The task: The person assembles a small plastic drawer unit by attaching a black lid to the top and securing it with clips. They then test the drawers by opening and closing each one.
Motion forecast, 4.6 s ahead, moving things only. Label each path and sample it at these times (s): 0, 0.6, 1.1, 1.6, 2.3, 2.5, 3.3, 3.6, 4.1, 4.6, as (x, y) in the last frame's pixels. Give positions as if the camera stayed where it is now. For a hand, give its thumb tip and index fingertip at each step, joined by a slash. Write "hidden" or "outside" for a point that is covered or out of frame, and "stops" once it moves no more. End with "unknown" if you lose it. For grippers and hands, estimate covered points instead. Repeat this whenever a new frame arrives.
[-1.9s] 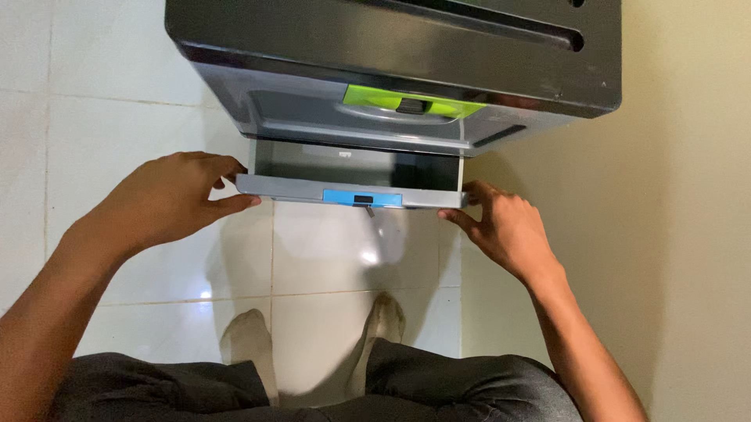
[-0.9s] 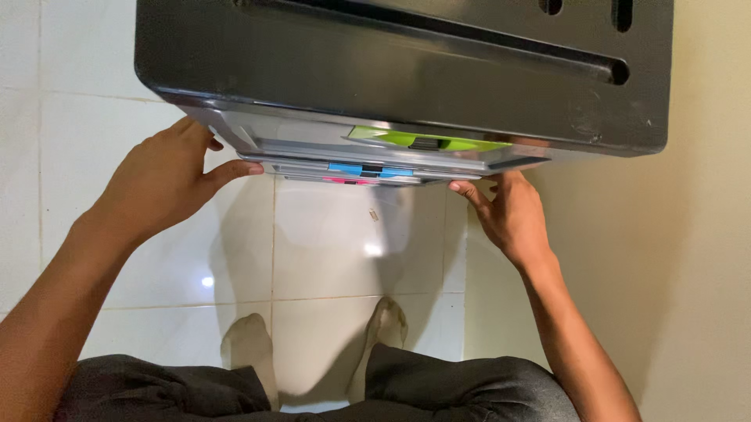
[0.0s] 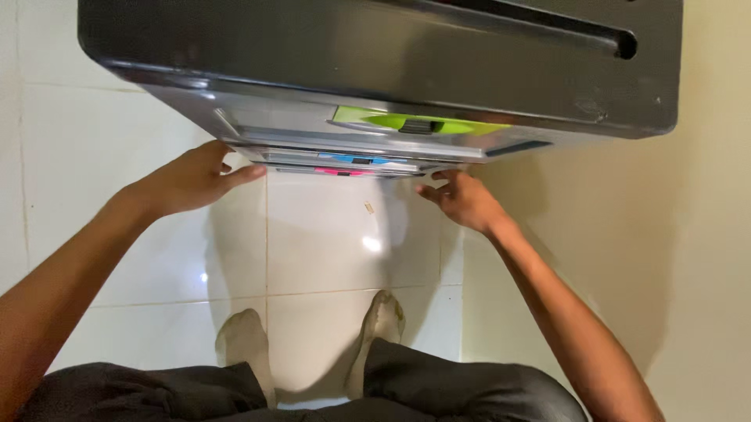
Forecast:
gray drawer with pink latch: (341, 172) (348, 155) (349, 158) (347, 158) (348, 172) (347, 173) (341, 195) (341, 203) (347, 200) (348, 207)
left hand: (266, 169)/(246, 147) (273, 145)/(262, 155) (270, 147)/(260, 157) (275, 149)/(258, 129) (283, 152)/(262, 169) (281, 151)/(262, 169) (272, 150)/(241, 195) (275, 148)/(249, 204) (299, 160)/(303, 140) (302, 154)/(307, 142)
right hand: (418, 190)/(437, 175) (415, 161)/(415, 169) (413, 162)/(417, 168) (413, 163)/(416, 154) (415, 159)/(417, 171) (415, 162)/(418, 174) (416, 158)/(427, 205) (412, 160)/(423, 210) (348, 225)/(347, 201) (353, 227)/(350, 213)

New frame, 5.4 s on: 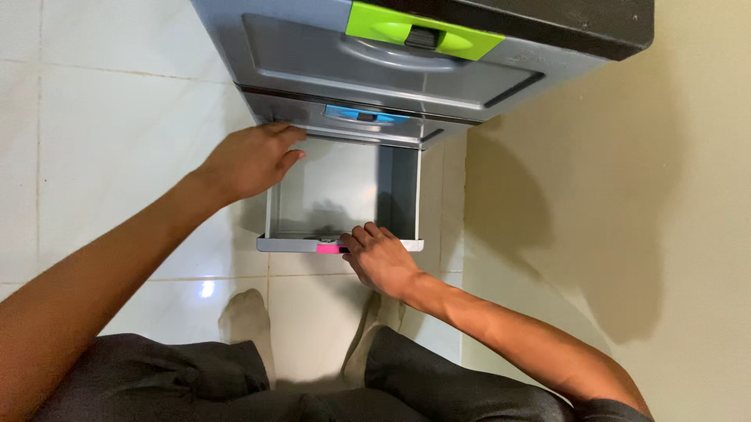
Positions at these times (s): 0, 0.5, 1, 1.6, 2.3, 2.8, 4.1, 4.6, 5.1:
gray drawer with pink latch: (343, 215) (342, 219) (342, 214) (347, 199) (340, 191) (340, 181) (341, 172) (336, 171) (332, 160)
left hand: (301, 156)/(299, 140) (268, 251)/(260, 177) (251, 264)/(264, 194) (265, 232)/(256, 213) (268, 220)/(249, 122) (264, 193)/(243, 154) (261, 168)/(247, 160) (261, 168)/(231, 158) (283, 213)/(268, 184)
right hand: (349, 260)/(346, 239) (347, 260)/(345, 242) (348, 252)/(342, 232) (352, 232)/(347, 207) (389, 231)/(437, 142) (389, 205)/(428, 142) (403, 177)/(439, 135) (392, 179)/(430, 145) (382, 219)/(402, 169)

